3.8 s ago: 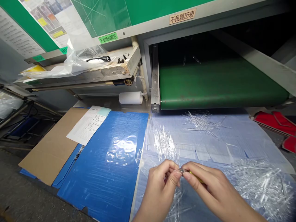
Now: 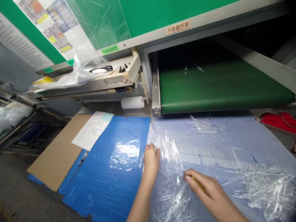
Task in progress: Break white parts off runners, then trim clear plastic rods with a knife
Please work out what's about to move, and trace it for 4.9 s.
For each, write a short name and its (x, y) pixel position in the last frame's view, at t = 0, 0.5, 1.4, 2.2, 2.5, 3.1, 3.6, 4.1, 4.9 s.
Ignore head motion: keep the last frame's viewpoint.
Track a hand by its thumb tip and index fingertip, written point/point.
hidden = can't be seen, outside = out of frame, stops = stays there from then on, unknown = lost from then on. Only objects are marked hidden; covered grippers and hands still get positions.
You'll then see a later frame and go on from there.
yellow and black utility knife: (197, 183) (206, 183) (213, 166) (219, 175) (219, 177) (213, 179) (232, 178) (228, 195) (210, 193)
bunch of clear plastic rods: (156, 151) (158, 145) (181, 189) (178, 190) (178, 185) (177, 188) (164, 175) (170, 180) (172, 188)
clear plastic rod: hidden hidden (190, 163) (206, 180) (206, 184) (195, 176) (210, 166) hidden hidden
left hand: (156, 150)/(156, 148) (156, 147)/(157, 142) (187, 172)/(189, 169) (174, 167)/(177, 166) (189, 180)/(190, 180) (201, 184)/(202, 192) (176, 165)/(184, 171) (191, 178)/(190, 180) (193, 184)/(189, 187)
right hand: (186, 178)/(187, 187) (192, 176)/(196, 189) (196, 149)/(193, 153) (205, 152)/(201, 161) (203, 154)/(200, 165) (196, 160)/(187, 162) (209, 168)/(208, 167) (198, 190)/(197, 189) (194, 188)/(197, 205)

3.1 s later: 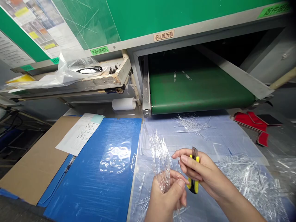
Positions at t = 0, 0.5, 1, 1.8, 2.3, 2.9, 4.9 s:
yellow and black utility knife: (194, 171) (209, 168) (206, 183) (192, 184) (192, 182) (194, 173) outside
bunch of clear plastic rods: (164, 183) (153, 172) (158, 176) (160, 183) (161, 185) (164, 189) (152, 190)
clear plastic rod: (179, 170) (192, 160) hidden hidden hidden hidden hidden
clear plastic rod: hidden hidden hidden (173, 174) (177, 179) (177, 183) hidden
left hand: (185, 176)/(186, 184) (163, 162)/(171, 167) (176, 172)/(176, 175) (178, 177)/(175, 181) (179, 178)/(174, 186) (181, 187)/(178, 189) (154, 191)/(157, 186)
right hand: (180, 156)/(173, 158) (191, 161)/(190, 161) (183, 182)/(182, 181) (179, 181)/(182, 197) (181, 181)/(183, 191) (180, 174)/(187, 172) (173, 220)/outside

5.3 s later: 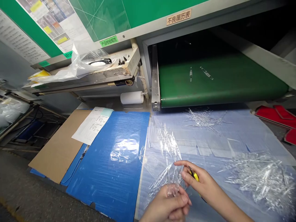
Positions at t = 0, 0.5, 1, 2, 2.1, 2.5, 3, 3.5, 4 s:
yellow and black utility knife: (195, 176) (203, 175) (203, 176) (193, 168) (193, 168) (199, 183) (198, 183) (198, 183) hidden
bunch of clear plastic rods: (173, 187) (172, 192) (167, 184) (165, 174) (165, 174) (167, 177) (168, 179) (169, 180) (167, 185)
clear plastic rod: (178, 175) (185, 178) (185, 178) (177, 178) (176, 178) (181, 179) (181, 179) (182, 180) (217, 156)
left hand: (186, 194)/(186, 200) (190, 208)/(183, 194) (178, 176)/(183, 181) (180, 168)/(176, 174) (180, 168)/(176, 174) (182, 174)/(182, 182) (184, 174)/(182, 185) (185, 175)/(183, 188) (186, 181)/(184, 192)
right hand: (180, 171)/(175, 168) (185, 163)/(192, 172) (188, 157)/(190, 166) (175, 164)/(181, 174) (177, 164)/(181, 173) (184, 178)/(186, 194) (185, 178)/(187, 193) (185, 178)/(187, 193) (208, 156)/(207, 162)

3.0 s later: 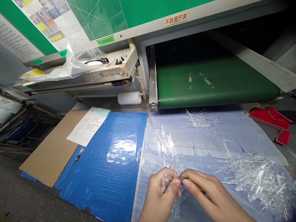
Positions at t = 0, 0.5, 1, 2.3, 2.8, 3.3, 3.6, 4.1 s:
yellow and black utility knife: (195, 185) (195, 185) hidden (198, 182) (196, 178) (197, 180) (197, 187) (197, 189)
clear plastic rod: (179, 182) (179, 182) (213, 158) hidden hidden hidden hidden hidden
left hand: (182, 176)/(180, 188) (182, 178)/(180, 190) (183, 184)/(181, 194) (173, 175)/(181, 184) (186, 180)/(187, 187) (185, 180)/(184, 186) (182, 179)/(181, 184) (183, 181)/(182, 189)
right hand: (182, 180)/(184, 195) (182, 181)/(184, 196) (205, 158)/(204, 164) (179, 165)/(187, 174) (179, 159)/(179, 167) (183, 163)/(179, 170) (183, 184)/(188, 200) (182, 185)/(186, 202)

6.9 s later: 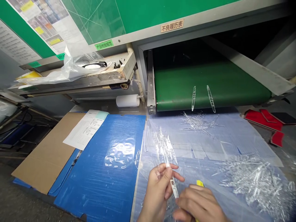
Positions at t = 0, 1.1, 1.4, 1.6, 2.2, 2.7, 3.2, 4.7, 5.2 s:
yellow and black utility knife: (199, 188) (196, 185) (196, 185) (195, 183) (190, 172) (186, 182) (194, 191) (199, 210) (197, 205)
bunch of clear plastic rods: (160, 175) (166, 178) (166, 178) (166, 181) (168, 193) (159, 195) (162, 200) (165, 209) (164, 213)
clear plastic rod: (173, 182) (180, 183) (180, 182) (179, 181) (177, 179) hidden hidden hidden hidden
left hand: (171, 165)/(177, 168) (182, 176)/(181, 185) (183, 178)/(183, 187) (183, 177)/(183, 190) (182, 193)/(183, 197) (168, 198)/(169, 196) (173, 191)/(185, 204) (182, 204)/(180, 213) (182, 203)/(179, 220)
right hand: (179, 212)/(181, 209) (184, 182)/(187, 197) (185, 182)/(187, 197) (186, 183)/(185, 190) (182, 176)/(186, 163) (173, 181)/(171, 178) (174, 178)/(186, 187) (184, 207)/outside (184, 205)/(181, 209)

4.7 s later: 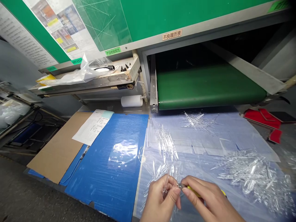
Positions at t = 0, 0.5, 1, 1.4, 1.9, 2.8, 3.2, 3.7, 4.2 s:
yellow and black utility knife: (195, 191) (194, 188) (188, 177) (194, 176) (193, 183) (193, 190) (194, 192) (194, 189) (200, 163)
bunch of clear plastic rods: (166, 189) (165, 192) (164, 201) hidden hidden hidden hidden hidden hidden
left hand: (180, 185)/(178, 193) (180, 183)/(178, 198) (182, 200)/(181, 202) (152, 180)/(154, 175) (187, 196)/(192, 198) (181, 185)/(180, 192) (181, 186)/(180, 196) (181, 187)/(179, 202) (162, 180)/(159, 192)
right hand: (182, 188)/(187, 203) (182, 187)/(179, 192) (177, 183)/(181, 175) (183, 173)/(183, 176) (173, 173)/(179, 180) (181, 188)/(187, 204) (181, 190)/(188, 207) (183, 186)/(184, 195) (186, 160)/(190, 165)

